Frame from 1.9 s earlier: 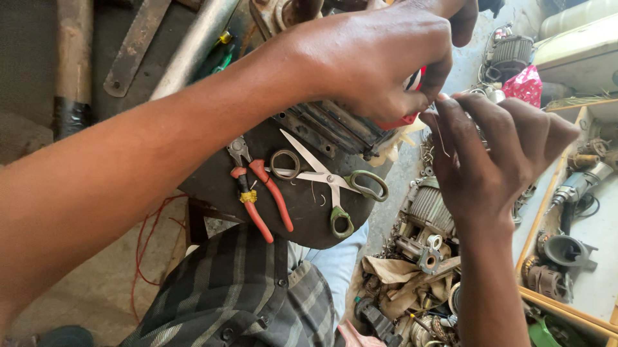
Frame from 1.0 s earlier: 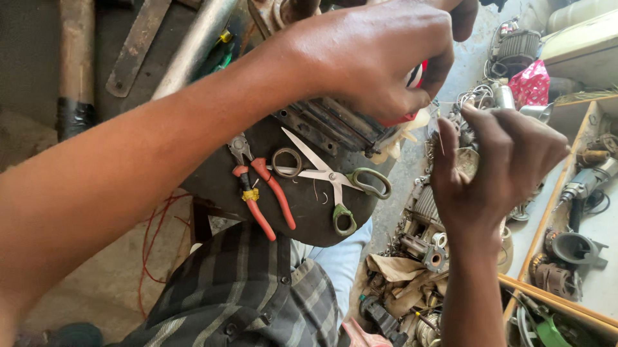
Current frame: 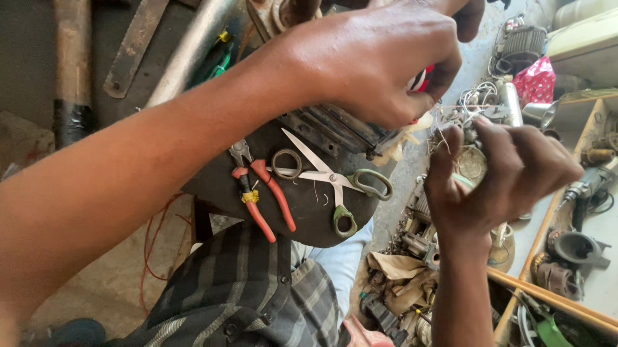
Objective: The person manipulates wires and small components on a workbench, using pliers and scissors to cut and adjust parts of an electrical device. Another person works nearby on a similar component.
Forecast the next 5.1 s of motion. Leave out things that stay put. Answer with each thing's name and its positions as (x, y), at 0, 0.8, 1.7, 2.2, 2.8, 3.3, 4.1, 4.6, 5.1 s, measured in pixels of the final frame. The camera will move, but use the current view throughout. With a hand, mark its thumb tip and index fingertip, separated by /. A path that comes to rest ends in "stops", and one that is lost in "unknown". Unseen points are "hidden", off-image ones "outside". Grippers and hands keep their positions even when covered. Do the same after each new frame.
thin copper wire: (436, 125) (436, 105) (435, 108) (433, 108) (432, 104) (436, 107) (429, 108) (431, 118) (428, 108)
left hand: (424, 104)/(420, 95) (419, 115)/(420, 99) (422, 109)/(421, 98) (415, 113)/(416, 100) (420, 106)/(421, 94) (416, 109)/(416, 99) stops
right hand: (452, 134)/(485, 115) (443, 116)/(447, 111) (432, 107)/(448, 109) (444, 110)/(440, 112) (432, 112)/(443, 108) (455, 118)/(450, 111) (443, 104)/(428, 116) (430, 112)/(453, 107) (438, 112)/(431, 111)

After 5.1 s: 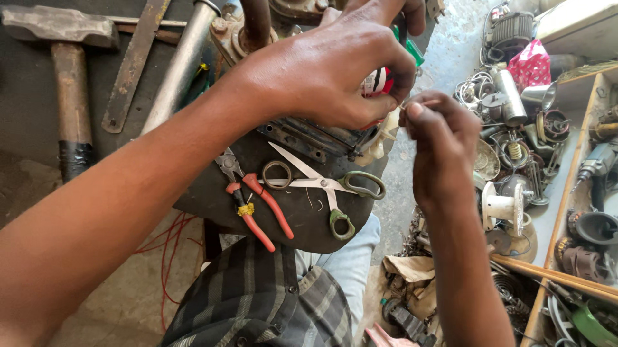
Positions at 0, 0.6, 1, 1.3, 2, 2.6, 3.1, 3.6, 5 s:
right hand: (414, 109)/(408, 109) (419, 117)/(434, 106) (398, 121)/(412, 111) (404, 108)/(414, 111) (395, 122)/(417, 110) (407, 104)/(396, 114) (395, 111)/(408, 105) (405, 111)/(397, 114) (423, 118)/(421, 115)

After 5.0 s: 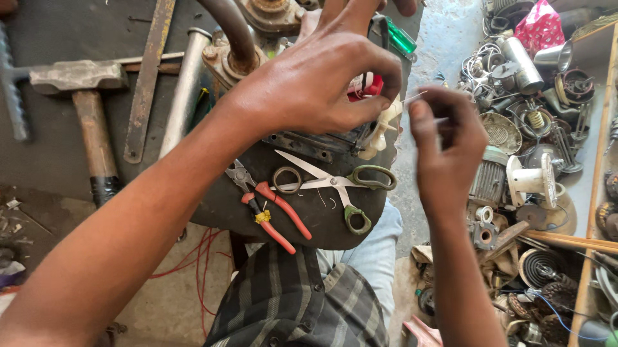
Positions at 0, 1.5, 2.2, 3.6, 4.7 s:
thin copper wire: (406, 100) (392, 103) (402, 86) (393, 97) (390, 97)
left hand: (373, 110)/(378, 98) (373, 109)/(375, 97) (384, 87)/(386, 79) (380, 105)/(372, 90) (374, 108)/(371, 91)
right hand: (419, 105)/(417, 102) (395, 105)/(400, 106) (408, 102)/(419, 84) (392, 102)/(404, 95) (395, 98)/(401, 100)

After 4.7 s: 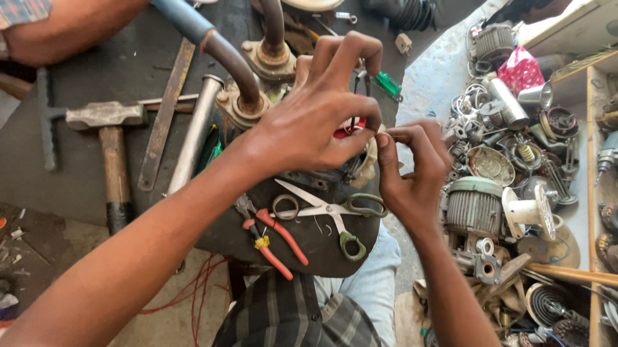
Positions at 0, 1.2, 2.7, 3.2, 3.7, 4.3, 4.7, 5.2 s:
right hand: (384, 134)/(389, 136) (381, 139)/(383, 143) (391, 141)/(402, 133) (380, 141)/(388, 137) (408, 143)/(414, 130) (392, 137)/(386, 139) (400, 137)/(408, 130) (386, 141)/(392, 140)

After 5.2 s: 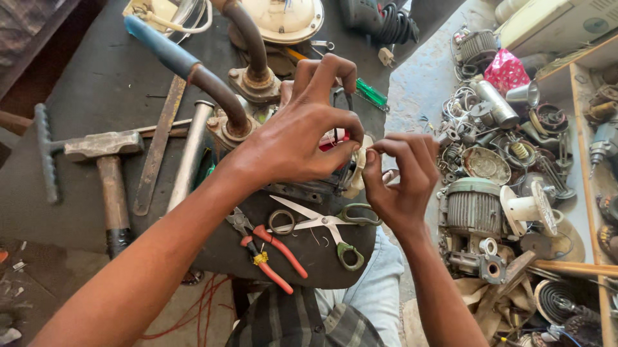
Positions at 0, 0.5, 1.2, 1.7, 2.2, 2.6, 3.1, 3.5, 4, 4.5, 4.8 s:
left hand: (350, 154)/(347, 143) (351, 153)/(348, 144) (349, 155)/(346, 145) (351, 156)/(348, 146) (349, 157)/(346, 146) (349, 154)/(345, 145) (349, 157)/(347, 146) (357, 165)/(356, 152) (356, 158)/(356, 148) stops
right hand: (373, 152)/(379, 150) (384, 148)/(393, 139) (372, 152)/(369, 155) (371, 159)/(384, 148) (371, 152)/(362, 157) (372, 160)/(381, 152) (367, 151)/(366, 152) (371, 155)/(369, 153) (370, 155)/(380, 148) (374, 154)/(368, 158) (378, 165)/(386, 151)

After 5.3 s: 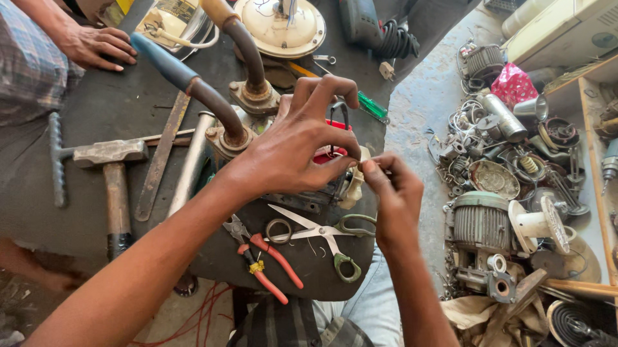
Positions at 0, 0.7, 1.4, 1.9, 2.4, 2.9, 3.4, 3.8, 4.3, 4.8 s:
right hand: (365, 165)/(366, 166) (362, 169)/(373, 161) (382, 163)/(382, 153) (363, 167)/(370, 165) (376, 170)/(393, 154) (369, 163)/(369, 165) (369, 167)/(380, 154) (368, 161)/(377, 153) (374, 156)/(369, 167) (367, 163)/(373, 151)

